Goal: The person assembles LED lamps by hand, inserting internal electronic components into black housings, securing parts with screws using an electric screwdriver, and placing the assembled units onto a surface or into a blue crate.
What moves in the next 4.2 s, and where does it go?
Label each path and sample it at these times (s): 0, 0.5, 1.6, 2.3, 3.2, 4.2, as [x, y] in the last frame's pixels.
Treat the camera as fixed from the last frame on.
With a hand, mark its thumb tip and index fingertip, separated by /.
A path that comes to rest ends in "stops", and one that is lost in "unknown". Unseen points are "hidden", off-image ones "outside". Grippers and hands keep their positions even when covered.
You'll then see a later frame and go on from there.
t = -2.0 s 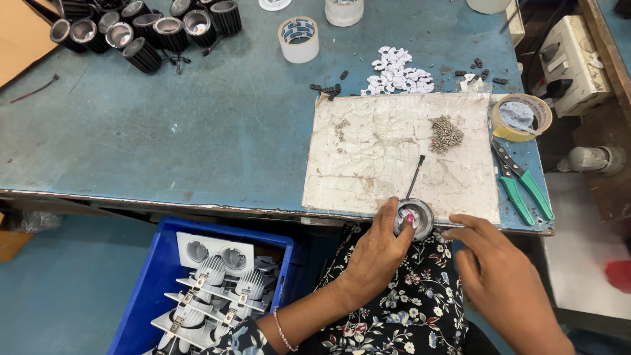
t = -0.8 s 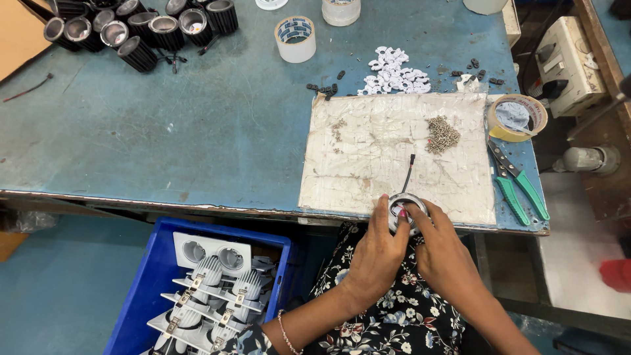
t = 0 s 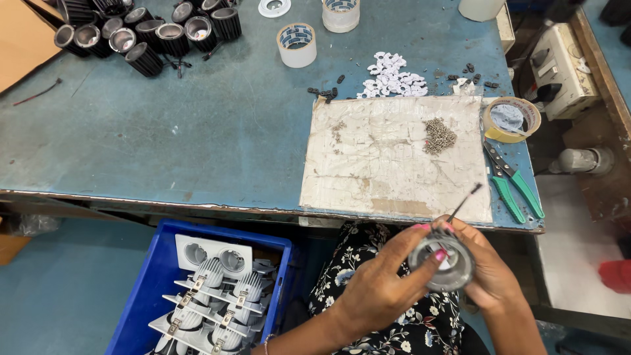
black finned lamp housing with wire: [442, 261] [453, 267] [410, 220] [411, 220] [411, 216] [410, 214]
green electric screwdriver: [560, 10] [560, 10] hidden outside [536, 151] [521, 135]
left hand: [431, 284]/[442, 252] [436, 291]/[450, 261] [394, 240]/[395, 215] [393, 239]/[393, 223] [395, 231]/[394, 220] [394, 235]/[396, 218]
right hand: [450, 226]/[435, 225] [457, 223]/[445, 229] [414, 237]/[414, 201] [527, 60]/[522, 57] [547, 142]/[533, 129] [482, 150]/[488, 130]

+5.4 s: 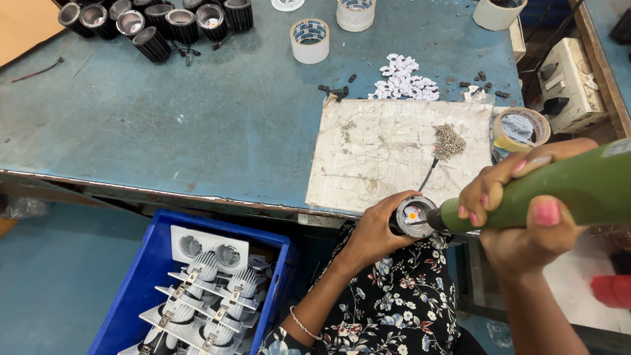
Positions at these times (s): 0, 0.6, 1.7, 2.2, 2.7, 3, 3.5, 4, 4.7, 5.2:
black finned lamp housing with wire: [414, 217] [413, 217] [415, 218] [415, 217] [415, 216] [415, 216] [416, 217] [416, 222] [438, 236] [447, 246]
green electric screwdriver: [547, 190] [546, 190] [572, 167] [553, 166] [549, 165] [544, 165] [565, 148] [628, 151] outside outside
left hand: [420, 240]/[418, 193] [420, 240]/[417, 193] [419, 241]/[416, 194] [418, 240]/[416, 193] [418, 240]/[415, 193] [420, 239]/[415, 192] [421, 240]/[416, 194] [418, 241]/[419, 198] [440, 255]/[442, 209] [444, 267]/[453, 218]
right hand: [546, 204]/[522, 180] [527, 207]/[518, 174] [609, 162]/[567, 139] [541, 163]/[533, 142] [530, 164]/[532, 144] [506, 170]/[516, 145] [568, 141]/[549, 118] outside/[614, 103] [441, 235]/[446, 212] [453, 238]/[456, 221]

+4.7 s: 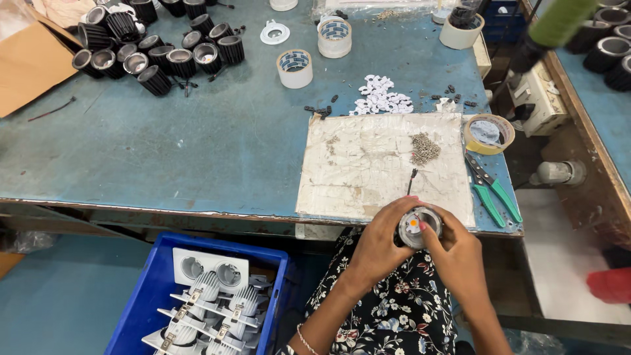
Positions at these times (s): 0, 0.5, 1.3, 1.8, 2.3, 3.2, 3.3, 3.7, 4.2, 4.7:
black finned lamp housing with wire: [418, 228] [426, 235] [421, 242] [425, 245] [428, 247] [434, 251] [436, 252] [435, 253] [425, 254] [401, 244]
left hand: [421, 244]/[417, 201] [425, 255]/[426, 207] [419, 261]/[420, 213] [409, 264]/[422, 214] [412, 267]/[422, 213] [412, 272]/[427, 218] [413, 272]/[428, 218] [416, 275]/[429, 218] [415, 281]/[419, 217] [389, 240]/[393, 214]
right hand: [421, 228]/[425, 207] [431, 228]/[433, 213] [426, 235]/[430, 219] [427, 238]/[435, 222] [433, 240]/[436, 222] [434, 243]/[438, 226] [436, 243]/[441, 226] [438, 244]/[438, 228] [430, 244]/[438, 228] [409, 242]/[419, 223]

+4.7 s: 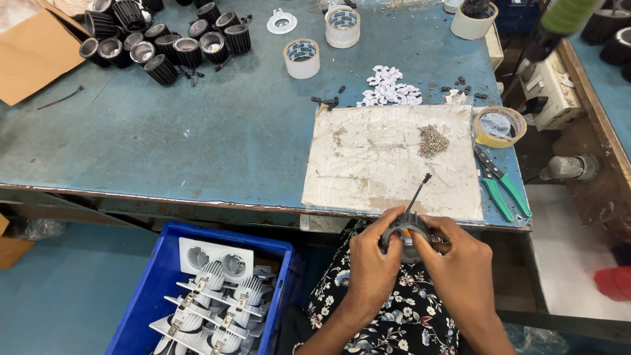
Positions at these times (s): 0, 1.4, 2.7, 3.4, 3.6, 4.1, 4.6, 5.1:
black finned lamp housing with wire: [406, 238] [401, 192] [402, 186] stops
left hand: [394, 233]/[399, 207] [412, 215]/[399, 152] [412, 204]/[403, 165] [406, 202]/[402, 165] [407, 204]/[403, 170] [410, 204]/[409, 185] stops
right hand: [415, 235]/[425, 216] [408, 179]/[408, 172] [420, 195]/[420, 189] [411, 208]/[413, 200] [414, 208]/[417, 200] [423, 220]/[418, 205] [372, 101]/[366, 92] [348, 94]/[348, 89]

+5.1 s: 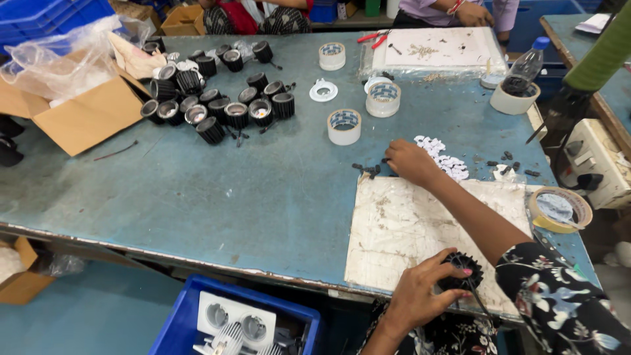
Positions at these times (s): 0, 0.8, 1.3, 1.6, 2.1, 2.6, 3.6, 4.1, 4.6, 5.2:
small black plastic clip: [385, 160] [478, 271] hidden hidden hidden hidden hidden hidden hidden hidden
left hand: [468, 298]/[463, 277] [466, 300]/[463, 283] [469, 304]/[463, 285] [468, 303]/[462, 282] [419, 315]/[432, 327] outside outside outside/[494, 346] [482, 314]/[470, 299] [471, 297]/[468, 263]
right hand: [389, 163]/[389, 158] [483, 279]/[478, 264] [477, 285]/[472, 269] [485, 296]/[468, 266] [479, 294]/[469, 272] [475, 296]/[470, 272] [478, 296]/[472, 271] [477, 297]/[472, 271] [480, 299]/[471, 266] [484, 301]/[475, 272]

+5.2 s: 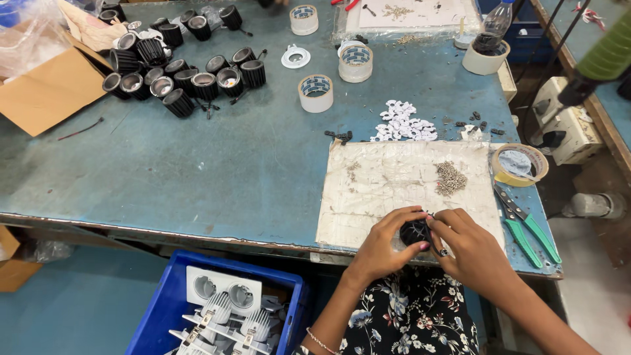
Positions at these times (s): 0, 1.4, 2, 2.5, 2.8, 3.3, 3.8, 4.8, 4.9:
left hand: [426, 246]/[425, 215] [431, 245]/[424, 220] [426, 224]/[424, 220] [423, 224]/[425, 218] stops
right hand: [439, 249]/[430, 223] [441, 244]/[435, 221] [439, 247]/[432, 223] [442, 242]/[434, 222] [446, 197]/[439, 187] [382, 159]/[376, 156] [371, 166]/[373, 163] [373, 159]/[371, 156] [371, 159]/[371, 157]

